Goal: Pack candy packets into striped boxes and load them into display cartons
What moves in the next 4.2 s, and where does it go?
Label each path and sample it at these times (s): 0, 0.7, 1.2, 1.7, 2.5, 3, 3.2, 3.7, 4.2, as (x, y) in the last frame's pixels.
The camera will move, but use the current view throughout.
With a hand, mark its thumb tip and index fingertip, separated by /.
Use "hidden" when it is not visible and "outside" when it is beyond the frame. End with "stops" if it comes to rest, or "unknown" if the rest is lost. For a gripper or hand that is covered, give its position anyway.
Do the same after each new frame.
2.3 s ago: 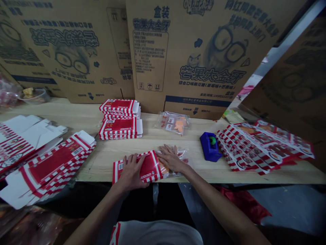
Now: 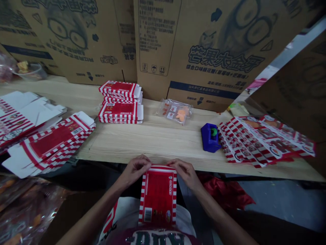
red striped candy box: (159, 195) (159, 193) (163, 188) (162, 190) (171, 189) (197, 135) (312, 111) (287, 127) (287, 127)
red striped candy box: (121, 110) (121, 110) (121, 110) (121, 110) (121, 110) (121, 110) (121, 110) (120, 117) (126, 141)
left hand: (152, 166)/(151, 170) (152, 166)/(152, 167) (160, 164)/(157, 164) (160, 163)/(158, 164) (172, 172)/(169, 174) unknown
right hand: (172, 167)/(170, 170) (170, 168)/(170, 170) (220, 140)/(219, 144) (218, 151)/(216, 153) (178, 175)/(173, 173) (242, 142)/(234, 135) outside (309, 128)/(308, 135) (180, 113)/(177, 115)

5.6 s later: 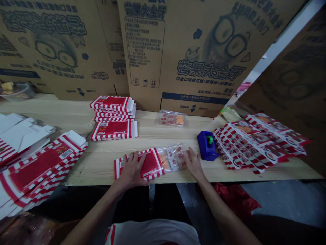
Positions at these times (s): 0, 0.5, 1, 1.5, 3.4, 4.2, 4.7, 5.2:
red striped candy box: (140, 167) (159, 181) (160, 209) (157, 214) (161, 215) (169, 212) (258, 117) (263, 135)
red striped candy box: (114, 129) (114, 129) (114, 129) (114, 129) (114, 129) (114, 129) (116, 136) (118, 141)
left hand: (148, 184)/(146, 154) (159, 179)/(144, 155) (152, 183)/(148, 183) (146, 182)/(146, 186) (160, 183)/(156, 179) (172, 193)/(170, 188) unknown
right hand: (182, 152)/(185, 147) (171, 170)/(180, 167) (171, 183)/(172, 182) (169, 182)/(166, 181) (214, 162)/(213, 166) (174, 194)/(171, 188) (289, 146)/(291, 143) (224, 138)/(225, 135)

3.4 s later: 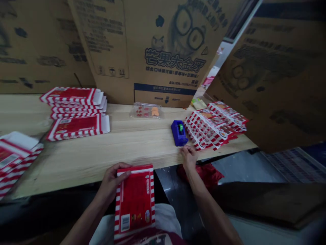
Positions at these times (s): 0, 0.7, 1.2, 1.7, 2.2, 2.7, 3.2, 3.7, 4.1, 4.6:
red striped candy box: (135, 200) (140, 195) (213, 102) (220, 118) stops
red striped candy box: (78, 126) (78, 126) (85, 133) (90, 138) (94, 146) (106, 149) (113, 158) (123, 159) (137, 188) (137, 197)
clear candy packet: (147, 111) (147, 111) (147, 111) (147, 111) (148, 109) (146, 136) (143, 146) hidden hidden hidden
left hand: (132, 171)/(129, 168) (139, 176)/(139, 173) unknown
right hand: (183, 145)/(183, 149) (142, 178)/(142, 174) (230, 122)/(231, 120) (189, 122)/(190, 120) (153, 105)/(153, 106) (147, 124)/(146, 118) (144, 135)/(142, 132) (141, 152)/(151, 146) (147, 165)/(149, 155) (146, 166)/(147, 160)

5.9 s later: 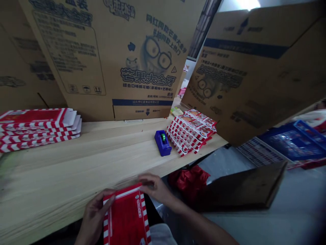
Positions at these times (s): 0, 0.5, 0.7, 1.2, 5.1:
left hand: (115, 199)/(113, 195) (117, 195)/(114, 193) (119, 194)/(114, 193) (119, 180)/(117, 183) unknown
right hand: (142, 184)/(141, 177) (166, 144)/(167, 147) (167, 145)/(168, 146) (167, 156)/(168, 159) unknown

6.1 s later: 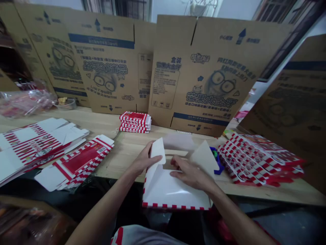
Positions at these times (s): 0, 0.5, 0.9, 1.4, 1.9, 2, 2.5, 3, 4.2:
striped display carton with white flaps: (177, 178) (180, 181) (179, 180) (184, 182) (181, 183) (181, 183) (179, 184) (171, 188) (175, 193)
left hand: (161, 155)/(158, 141) (167, 167)/(161, 144) unknown
right hand: (172, 173)/(173, 168) (175, 173)/(172, 156) (174, 168)/(172, 148) (168, 159)/(165, 161) (158, 156)/(159, 157) (163, 150)/(164, 155) (228, 177)/(231, 164) (187, 171)/(195, 151) (175, 180)/(174, 155)

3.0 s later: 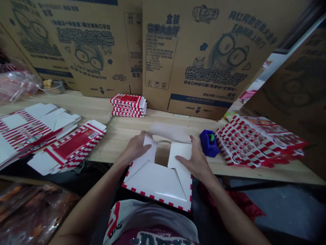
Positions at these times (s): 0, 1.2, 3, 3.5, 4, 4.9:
striped display carton with white flaps: (162, 171) (165, 177) (159, 114) (169, 111) stops
stack of filled striped boxes: (252, 141) (252, 141) (252, 141) (252, 138) (259, 137) (164, 147)
left hand: (150, 146)/(148, 138) (150, 151)/(154, 134) (152, 117)/(149, 111) (250, 111)/(243, 114) unknown
right hand: (178, 156)/(189, 136) (165, 165)/(166, 140) (167, 144)/(168, 138) (294, 144)/(280, 154) (288, 147)/(279, 153) (180, 165)/(184, 137)

